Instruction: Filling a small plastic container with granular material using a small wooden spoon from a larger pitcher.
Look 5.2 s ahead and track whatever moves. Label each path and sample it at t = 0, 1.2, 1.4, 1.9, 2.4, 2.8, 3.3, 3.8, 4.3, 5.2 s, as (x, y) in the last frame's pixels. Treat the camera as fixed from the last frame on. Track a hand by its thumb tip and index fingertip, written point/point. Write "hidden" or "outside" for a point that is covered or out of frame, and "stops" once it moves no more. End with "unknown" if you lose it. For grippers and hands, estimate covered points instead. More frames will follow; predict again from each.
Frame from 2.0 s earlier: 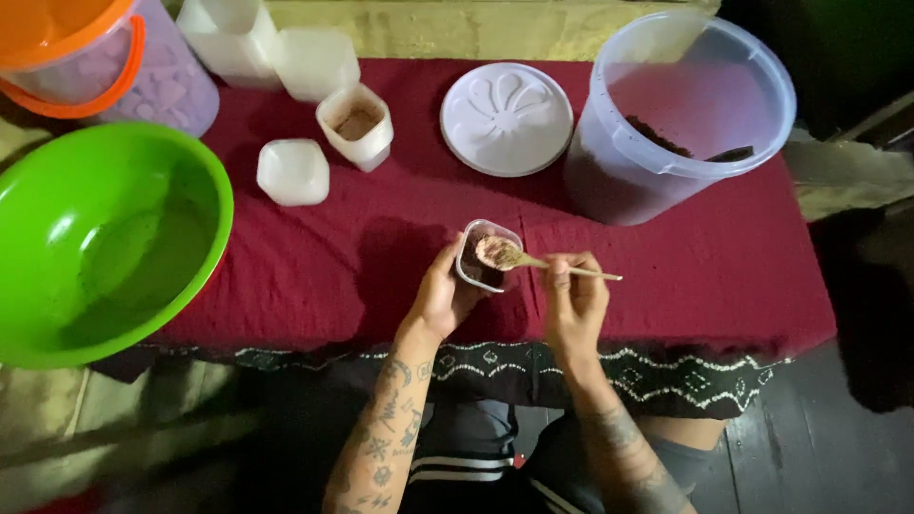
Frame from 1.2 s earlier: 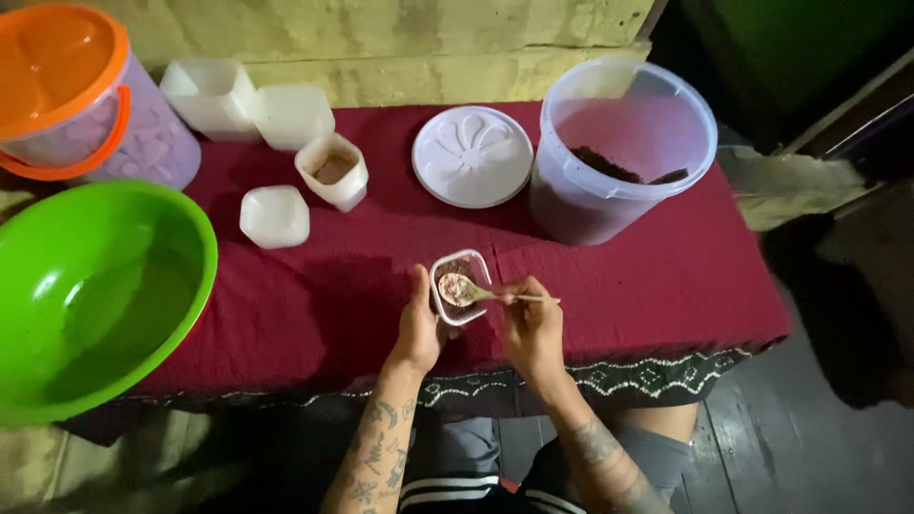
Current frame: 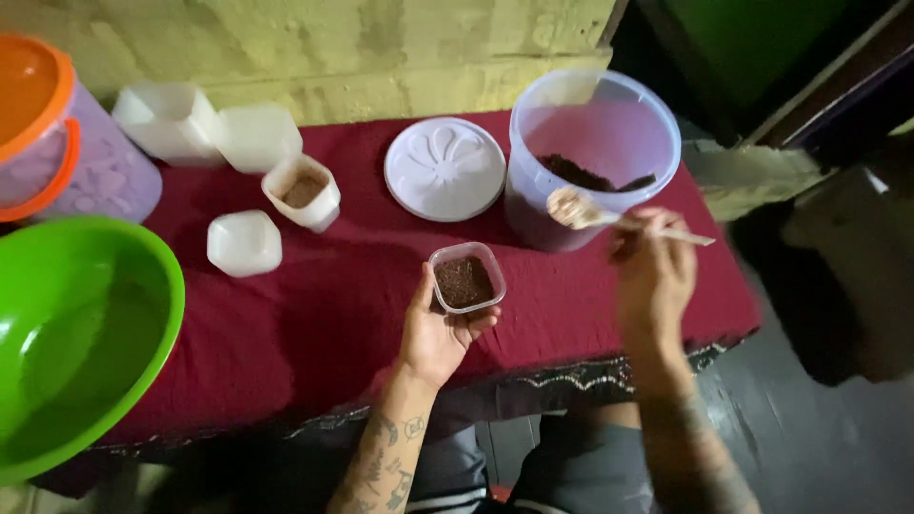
small clear square plastic container: (466, 280) (436, 295) (443, 296) (485, 289) (465, 297) (423, 313) (413, 310) (440, 294) (462, 297) (431, 306)
small wooden spoon: (621, 221) (592, 143) (617, 132) (666, 156) (521, 284) (463, 321) (462, 310) (486, 304) (513, 305) (483, 309)
left hand: (424, 265)/(474, 276) (396, 287)/(420, 288) (401, 288)/(427, 288) (447, 284)/(494, 276) (422, 284)/(460, 280) (382, 305)/(412, 298) (375, 305)/(405, 293) (400, 286)/(438, 278) (429, 287)/(457, 276) (385, 283)/(434, 284)
right hand: (659, 216)/(641, 217) (610, 131)/(597, 134) (632, 119)/(622, 125) (689, 139)/(672, 155) (543, 292)/(535, 283) (474, 316)/(470, 319) (477, 302)/(471, 311) (498, 323)/(498, 310) (530, 314)/(518, 301) (493, 311)/(488, 310)

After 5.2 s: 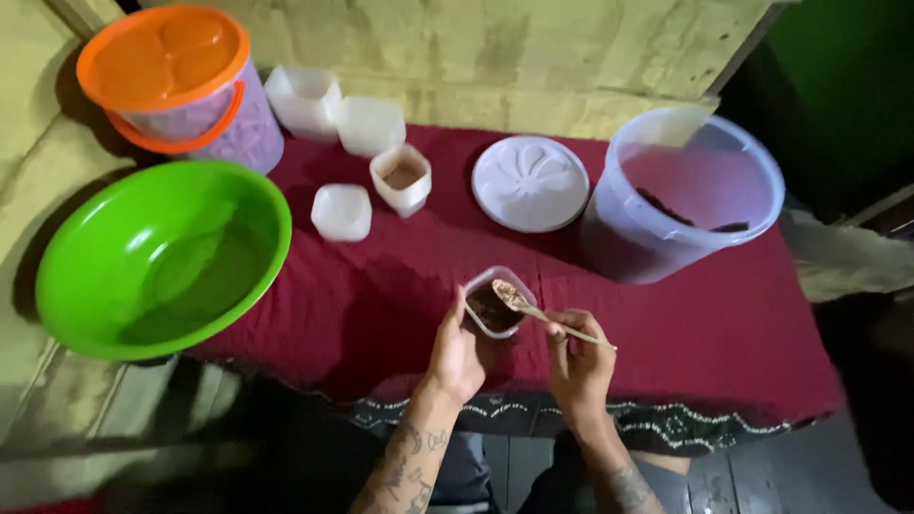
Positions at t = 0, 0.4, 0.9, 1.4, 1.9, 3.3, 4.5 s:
small clear square plastic container: (497, 303) (476, 315) (456, 310) (471, 289) (481, 277) stops
small wooden spoon: (546, 317) (504, 338) (474, 336) (517, 299) (500, 281) (520, 290) (552, 293)
left hand: (463, 270)/(502, 285) (450, 293)/(476, 292) (427, 298)/(456, 296) (444, 279)/(466, 270) (453, 271)/(466, 251) (449, 259)/(482, 255) (446, 254)/(478, 257)
right hand: (555, 321)/(550, 320) (496, 342)/(501, 342) (471, 341)/(469, 348) (525, 299)/(519, 299) (497, 281)/(493, 287) (520, 291)/(513, 289) (559, 294)/(554, 287)

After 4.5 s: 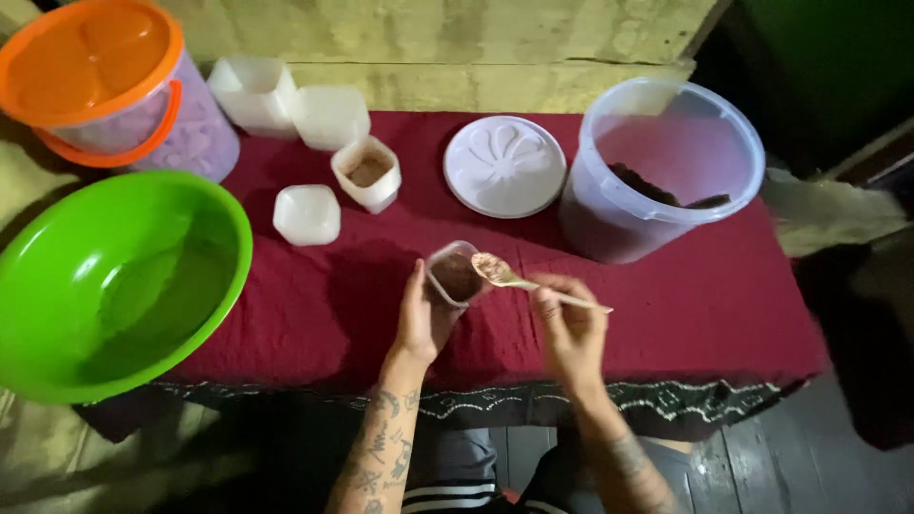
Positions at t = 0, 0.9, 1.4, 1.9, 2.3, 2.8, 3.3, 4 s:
small clear square plastic container: (457, 276) (542, 240) (547, 252) (496, 283) (459, 297) (458, 291) (453, 289) (460, 278)
small wooden spoon: (534, 287) (670, 164) (730, 135) (578, 247) (508, 296) (501, 292) (483, 294) (492, 281)
left hand: (422, 253)/(456, 252) (504, 215)/(539, 226) (533, 272)/(528, 231) (503, 318)/(470, 263) (471, 329)/(438, 282) (454, 322)/(433, 275) (454, 322)/(431, 274) (461, 306)/(441, 261)
right hand: (542, 288)/(536, 281) (674, 160)/(661, 167) (747, 123)/(730, 126) (596, 236)/(584, 242) (518, 294)/(507, 291) (514, 297)/(508, 293) (489, 293)/(485, 294) (503, 278)/(500, 282)

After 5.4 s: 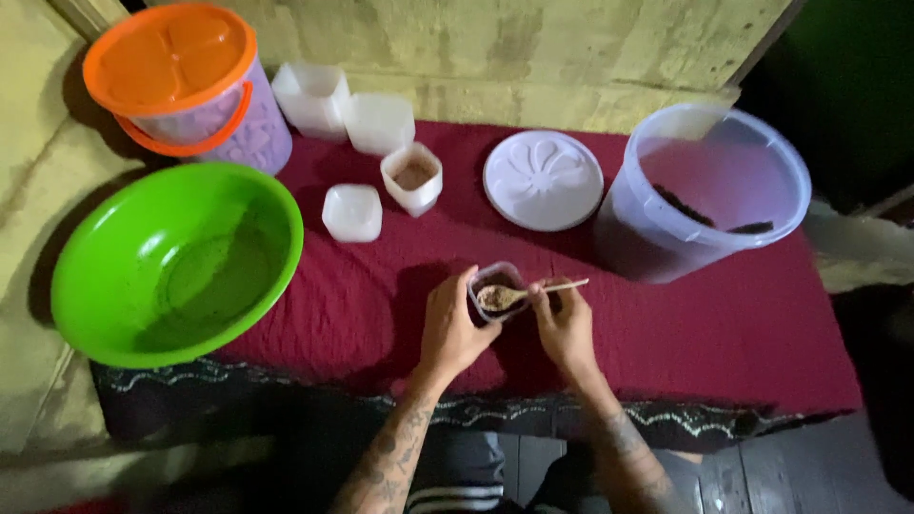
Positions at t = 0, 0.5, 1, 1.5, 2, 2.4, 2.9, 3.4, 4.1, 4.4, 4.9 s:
small clear square plastic container: (497, 293) (497, 293) (523, 311) (565, 349) (558, 374) (540, 351) (539, 307) (535, 310) (526, 309) (525, 301) (539, 300)
small wooden spoon: (528, 291) (526, 297) (556, 313) (605, 346) (587, 360) (575, 343) (562, 299) (561, 304) (554, 310) (557, 299) (579, 297)
left hand: (493, 324)/(477, 268) (493, 324)/(480, 270) (526, 339)/(505, 288) (597, 384)/(560, 324) (595, 396)/(562, 336) (567, 379)/(529, 310) (544, 343)/(538, 273) (546, 345)/(538, 283) (538, 331)/(526, 280) (547, 324)/(528, 274) (553, 337)/(531, 258)
right hand: (533, 286)/(536, 288) (526, 295)/(532, 301) (560, 309)/(560, 314) (609, 341)/(612, 353) (593, 360)/(597, 367) (584, 343)/(582, 342) (569, 296)/(568, 297) (569, 301)/(569, 303) (559, 307)/(559, 309) (562, 294)/(558, 301) (582, 283)/(576, 290)

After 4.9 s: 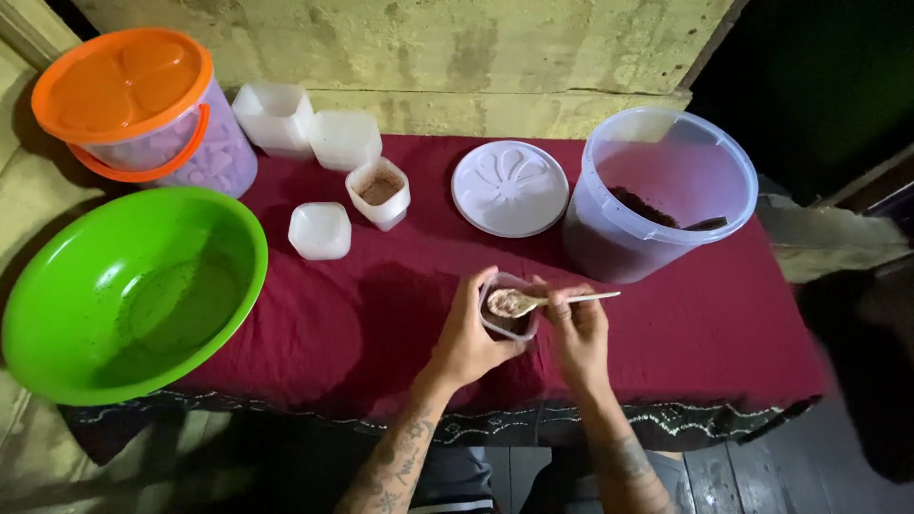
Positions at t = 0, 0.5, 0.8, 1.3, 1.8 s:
small clear square plastic container: (510, 307) (595, 272) (612, 322) (548, 330) (508, 325)
small wooden spoon: (548, 301) (637, 265) (649, 316) (576, 321) (549, 309)
left hand: (527, 344)/(500, 266) (607, 327)/(593, 236) (640, 372)/(619, 267) (576, 374)/(550, 292) (531, 353)/(500, 301)
right hand: (550, 288)/(545, 295) (656, 257)/(646, 264) (663, 309)/(656, 314) (590, 314)/(582, 322) (560, 302)/(556, 311)

